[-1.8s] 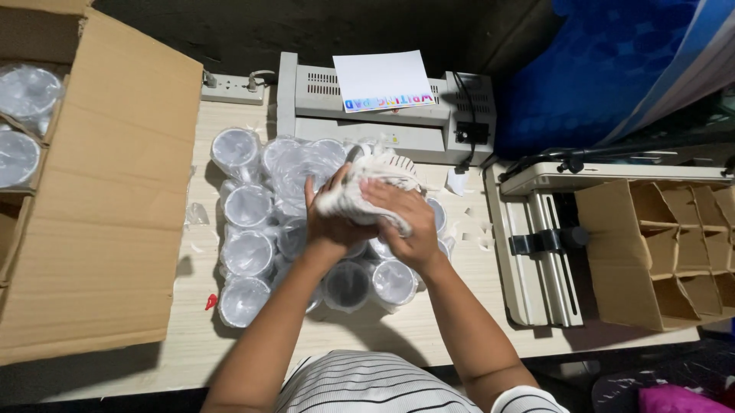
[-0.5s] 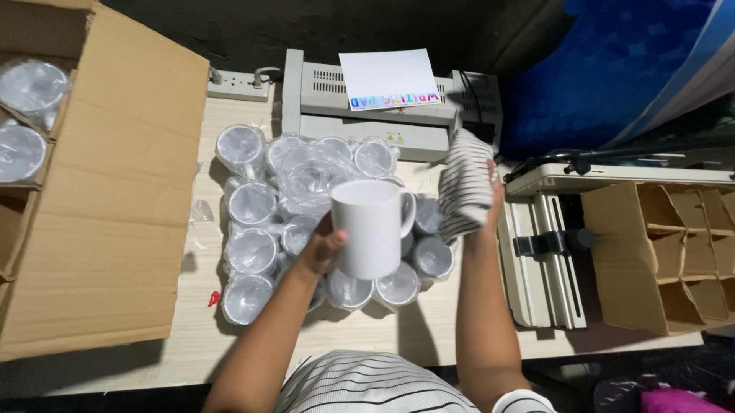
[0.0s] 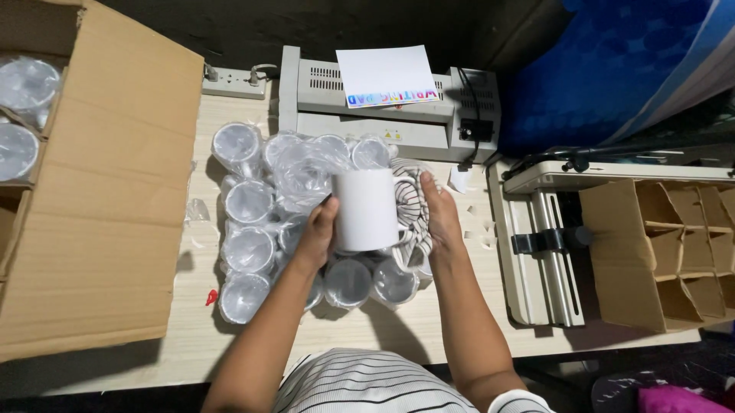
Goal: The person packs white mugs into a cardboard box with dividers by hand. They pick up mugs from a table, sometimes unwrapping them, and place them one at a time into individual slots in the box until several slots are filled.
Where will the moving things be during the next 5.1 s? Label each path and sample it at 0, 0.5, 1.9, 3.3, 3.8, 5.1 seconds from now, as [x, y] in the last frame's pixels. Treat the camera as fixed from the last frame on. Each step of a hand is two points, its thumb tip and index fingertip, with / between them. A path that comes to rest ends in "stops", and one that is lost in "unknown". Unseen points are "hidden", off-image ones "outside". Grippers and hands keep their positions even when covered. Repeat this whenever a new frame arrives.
white mug: [366, 210] [360, 209] [351, 203] [420, 205] [429, 220] [360, 203]
striped cloth: [412, 216] [418, 184] [397, 234] [338, 224] stops
clear plastic bag: [304, 176] [304, 176] [304, 176] [304, 176] [321, 185] [326, 179]
left hand: [333, 206]/[353, 197] [341, 198]/[351, 194] [325, 186]/[341, 188] [281, 176]/[280, 167] [298, 192]/[308, 177] [332, 218]/[354, 200]
right hand: [425, 172]/[400, 182] [436, 179]/[408, 188] [394, 227]/[405, 222] [420, 211]/[412, 207] [414, 200]/[408, 192] [372, 194]/[369, 183]

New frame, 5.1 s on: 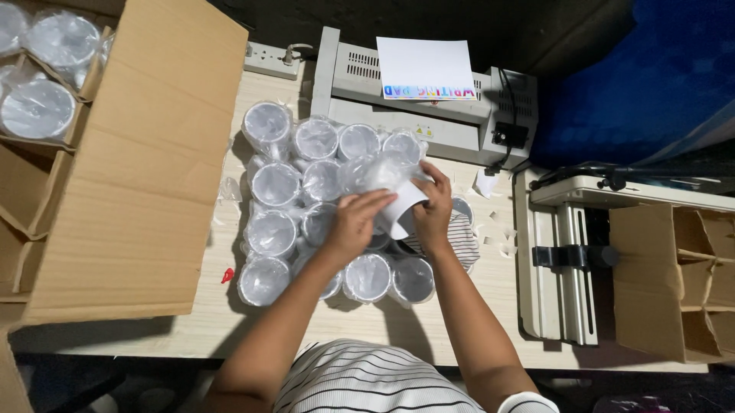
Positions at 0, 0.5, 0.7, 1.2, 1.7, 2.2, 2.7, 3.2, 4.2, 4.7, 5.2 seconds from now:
white mug: [397, 201] [394, 195] [395, 186] [384, 187] [359, 185] [358, 180] [362, 181] stops
clear plastic bag: [380, 176] [378, 183] [380, 179] [364, 191] [342, 192] [341, 186] [375, 188] [392, 179] [358, 186] [365, 184] [366, 181]
left hand: [370, 213]/[395, 198] [391, 222]/[363, 192] [382, 216]/[370, 206] [382, 218]/[375, 221] [347, 214]/[345, 214] [348, 209]/[342, 190] [377, 200]/[354, 160] [379, 199]/[357, 156] [342, 190]/[331, 195] [349, 154]/[357, 164] [373, 227]/[356, 190]
right hand: [411, 193]/[409, 182] [413, 194]/[410, 182] [420, 187]/[416, 180] [384, 162]/[399, 166] [361, 167]/[380, 168] [356, 166]/[377, 175] [393, 181]/[405, 166] [415, 159]/[413, 159] [378, 178]/[383, 168] stops

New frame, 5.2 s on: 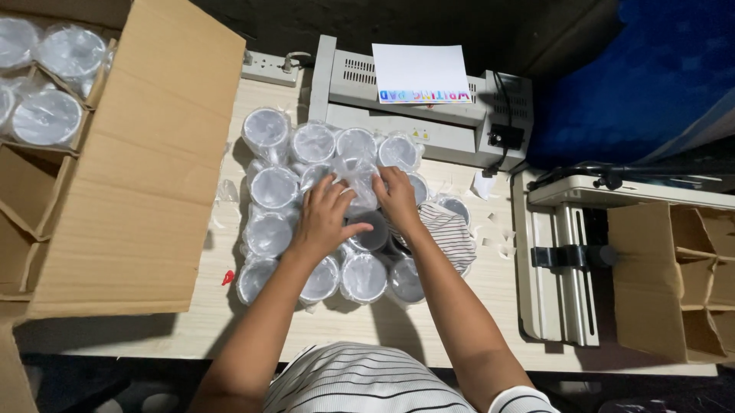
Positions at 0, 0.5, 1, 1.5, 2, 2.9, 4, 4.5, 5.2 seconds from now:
white mug: [359, 187] [355, 184] [355, 182] [349, 181] [355, 182] [356, 181] [209, 23] outside outside
clear plastic bag: [359, 181] [356, 176] [357, 172] [350, 177] [355, 178] [356, 181] [209, 23] outside outside
left hand: [369, 228]/[352, 191] [374, 205]/[360, 205] [366, 194]/[355, 205] [360, 193]/[356, 193] [355, 184]/[355, 174] [340, 183]/[336, 163] [213, 27]/outside outside outside
right hand: [374, 178]/[376, 169] [373, 175]/[377, 171] [363, 152]/[361, 150] [368, 193]/[358, 178] [359, 198]/[354, 180] [360, 220]/[361, 211] [216, 108]/[212, 106] outside outside

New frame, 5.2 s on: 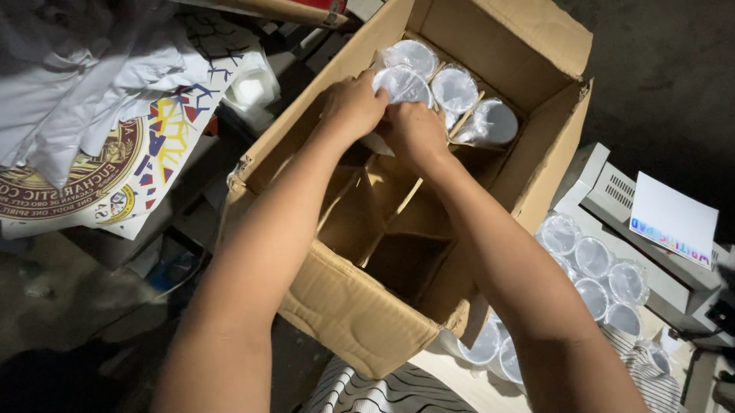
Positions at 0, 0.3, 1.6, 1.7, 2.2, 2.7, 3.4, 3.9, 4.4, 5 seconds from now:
white mug: [400, 94] [400, 106] [447, 122] [446, 114] [485, 115] [504, 159] [496, 169] [478, 185] [472, 186] [469, 182]
clear plastic bag: [400, 94] [403, 121] [443, 140] [443, 134] [481, 124] [501, 160] [496, 169] [478, 185] [472, 186] [469, 182]
left hand: [385, 87]/[371, 77] [393, 109]/[368, 120] [443, 94]/[439, 105] [435, 96]/[434, 106] [475, 117]/[451, 91] [480, 172]/[459, 148] [462, 196]/[455, 178] [458, 199]/[452, 179] [450, 212]/[446, 195] [450, 218]/[446, 204]
right hand: [384, 132]/[385, 126] [448, 102]/[421, 75] [476, 144]/[475, 116] [486, 120]/[479, 83] [500, 102]/[501, 97] [529, 130]/[515, 118] [502, 142]/[491, 139] [480, 155]/[476, 159] [469, 160]/[477, 160] [488, 173]/[486, 166]

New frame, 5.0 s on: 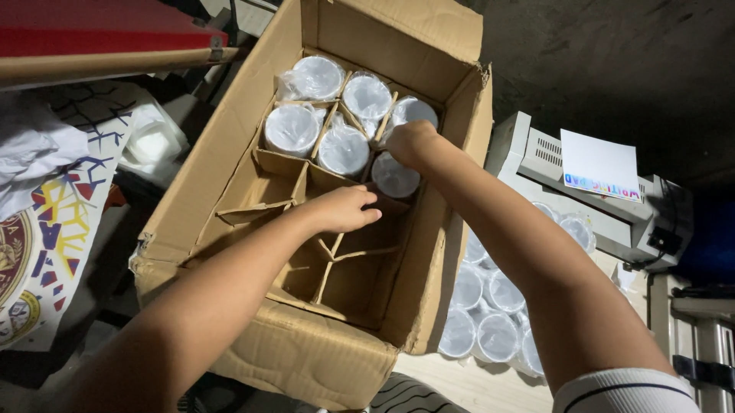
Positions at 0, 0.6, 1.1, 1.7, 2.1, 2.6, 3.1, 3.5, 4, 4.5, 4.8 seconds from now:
white mug: [395, 174] [396, 175] [391, 173] [395, 180] [400, 180] [419, 176] [419, 176] hidden hidden hidden hidden
striped cloth: hidden hidden hidden hidden hidden [607, 328] [607, 328] [602, 317] [595, 318] [588, 317] [611, 327]
clear plastic bag: [395, 174] [396, 175] [391, 173] [395, 180] [400, 180] [419, 176] [419, 176] hidden hidden hidden hidden
left hand: [379, 216]/[375, 202] [379, 214]/[375, 197] [378, 216]/[375, 199] [365, 188]/[365, 181] [366, 197]/[364, 182] [354, 178]/[358, 159] [548, 340]/[561, 305] [602, 369]/[600, 343] [622, 336]/[622, 301] [571, 323]/[571, 296] [620, 334]/[629, 313]
right hand: [407, 161]/[405, 155] [391, 175]/[401, 169] [392, 195]/[403, 186] [374, 203]/[380, 187] [383, 187]/[386, 178] [443, 195]/[439, 191] [580, 302]/[596, 286] [597, 328]/[615, 312] [603, 331]/[601, 316] [612, 345]/[619, 314] [602, 359]/[604, 334]

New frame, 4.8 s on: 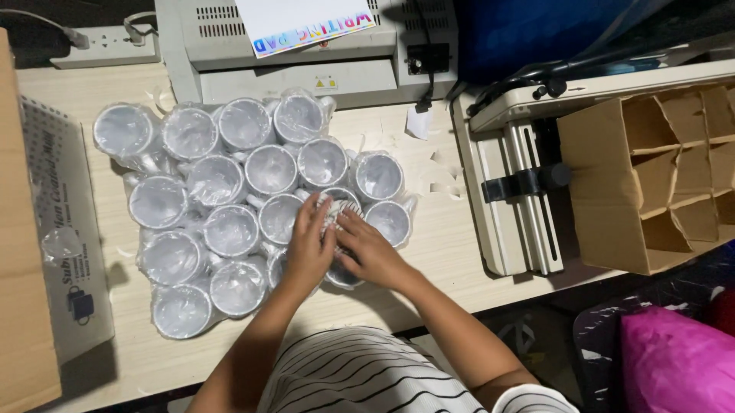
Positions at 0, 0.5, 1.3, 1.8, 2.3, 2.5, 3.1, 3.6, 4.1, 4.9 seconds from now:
striped cloth: [338, 216] [360, 239] [329, 246] stops
plastic-wrapped white mug: [378, 177] [375, 179] [320, 187] [251, 223] [237, 220] [238, 218] [222, 229] [233, 224] [229, 224] [250, 222]
left hand: [332, 225]/[330, 198] [347, 237]/[353, 215] [312, 220]/[271, 185] [220, 223]/[211, 201] [206, 218]/[197, 195] [194, 214]/[195, 196] [174, 248]/[144, 227] [220, 271]/[221, 267] [194, 240]/[174, 219] [245, 266]/[195, 234]
right hand: [340, 254]/[331, 228] [382, 169]/[389, 160] [337, 166]/[339, 160] [247, 207]/[264, 212] [229, 203]/[251, 211] [238, 195]/[254, 205] [255, 227]/[251, 202] [267, 243]/[264, 235] [207, 190]/[216, 187] [262, 207]/[245, 185]

